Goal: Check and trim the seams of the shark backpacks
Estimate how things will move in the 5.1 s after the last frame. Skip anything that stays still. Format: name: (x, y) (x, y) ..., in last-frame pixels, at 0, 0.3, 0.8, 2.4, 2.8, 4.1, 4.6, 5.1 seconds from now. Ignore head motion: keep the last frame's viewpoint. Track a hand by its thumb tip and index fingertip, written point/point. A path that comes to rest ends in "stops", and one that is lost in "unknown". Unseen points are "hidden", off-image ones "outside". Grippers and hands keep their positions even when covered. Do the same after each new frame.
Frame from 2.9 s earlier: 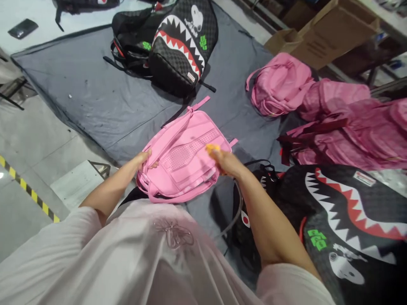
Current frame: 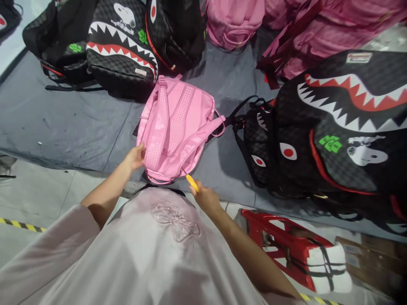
orange air blow gun: (192, 182) (192, 176) (197, 176) (198, 188) (203, 195) hidden hidden hidden
pink shark backpack: (177, 130) (179, 128) (181, 124) (194, 129) (195, 127) (203, 146) (197, 143) (189, 142)
left hand: (146, 141)/(148, 147) (151, 140)/(162, 146) (148, 135)/(161, 139) (203, 156)/(203, 154) (189, 177)/(189, 178) (213, 145)/(209, 146) (205, 131)/(190, 140) (202, 127)/(189, 137)
right hand: (189, 185)/(194, 183) (188, 179)/(194, 178) (194, 176)/(199, 178) (194, 191)/(191, 189) (199, 197)/(199, 195) unknown

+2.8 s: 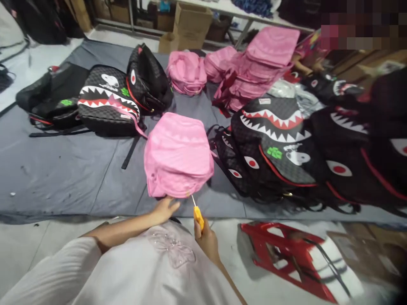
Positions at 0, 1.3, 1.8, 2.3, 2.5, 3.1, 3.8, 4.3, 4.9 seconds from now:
orange air blow gun: (198, 218) hidden hidden hidden (188, 199) (195, 192) (231, 192) (219, 179) (237, 208)
pink shark backpack: (178, 156) (188, 171) (183, 169) (176, 169) (181, 168) (187, 170) (188, 158) (186, 158) (184, 166)
left hand: (182, 201)/(182, 202) (195, 169)/(193, 170) (187, 159)/(177, 168) (184, 156)/(176, 165) (188, 160)/(179, 167) (199, 163)/(184, 168) (198, 193)/(192, 195) (186, 194)/(183, 191) (159, 173)/(153, 171)

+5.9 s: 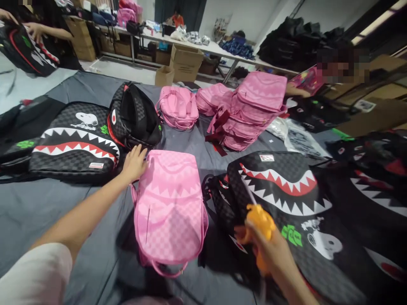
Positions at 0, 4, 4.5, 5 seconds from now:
orange air blow gun: (261, 227) (152, 154) (173, 141) (190, 203)
pink shark backpack: (178, 107) hidden hidden outside
right hand: (238, 219)/(239, 220) (148, 153)/(148, 153) (169, 139)/(169, 140) (186, 196)/(185, 196)

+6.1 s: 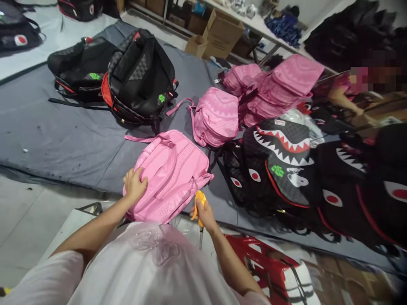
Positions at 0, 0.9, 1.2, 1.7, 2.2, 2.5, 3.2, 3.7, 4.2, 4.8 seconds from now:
orange air blow gun: (200, 202) (216, 154) (205, 152) (209, 166) (236, 182) (239, 181) (203, 215) (182, 204) (191, 200) (196, 214)
pink shark backpack: (169, 176) (179, 164) (175, 162) (178, 164) (178, 161) (184, 160) (185, 161) (187, 159) (190, 158) (191, 158)
left hand: (145, 178)/(143, 170) (164, 163)/(162, 170) (158, 160)/(162, 167) (174, 176)/(170, 165) (184, 183)/(184, 181) (188, 179)/(188, 175) (153, 163)/(157, 165) (163, 161)/(166, 166) (162, 158)/(169, 166) (165, 158)/(172, 166)
right hand: (194, 197)/(196, 201) (209, 153)/(209, 157) (196, 163)/(199, 163) (204, 164)/(209, 164) (234, 179)/(235, 183) (238, 182)/(240, 183) (201, 219)/(203, 222) (182, 208)/(185, 209) (188, 200)/(192, 204) (194, 220)/(195, 222)

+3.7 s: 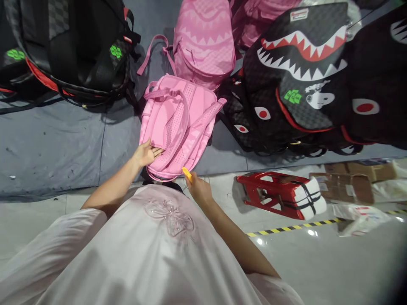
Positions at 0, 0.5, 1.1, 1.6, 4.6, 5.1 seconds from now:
orange air blow gun: (188, 175) (195, 167) (204, 178) (187, 197) (208, 161) (224, 172)
pink shark backpack: (178, 127) (180, 125) (181, 125) (181, 129) (188, 138) (177, 133)
left hand: (152, 139)/(157, 143) (150, 137)/(161, 143) (152, 135)/(163, 141) (161, 140)/(167, 146) (199, 130)/(190, 135) (178, 112)/(173, 123)
right hand: (188, 178)/(192, 178) (193, 168)/(198, 170) (203, 185)/(205, 186) (186, 201)/(189, 203) (204, 167)/(208, 167) (219, 167)/(224, 169)

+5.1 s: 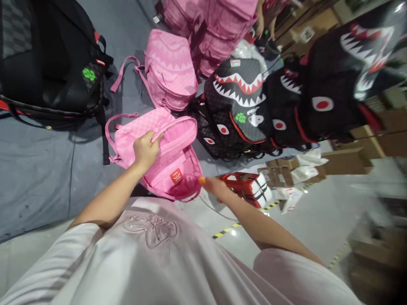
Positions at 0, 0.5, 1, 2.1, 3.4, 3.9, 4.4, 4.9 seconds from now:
orange air blow gun: (202, 180) (194, 177) (187, 174) (197, 153) hidden (286, 32) (209, 73) (202, 92)
pink shark backpack: (160, 152) (167, 156) (176, 158) (172, 142) (190, 148) (221, 15) (187, 38) (185, 44)
left hand: (160, 133)/(155, 143) (170, 136)/(165, 143) (176, 136)/(170, 142) unknown

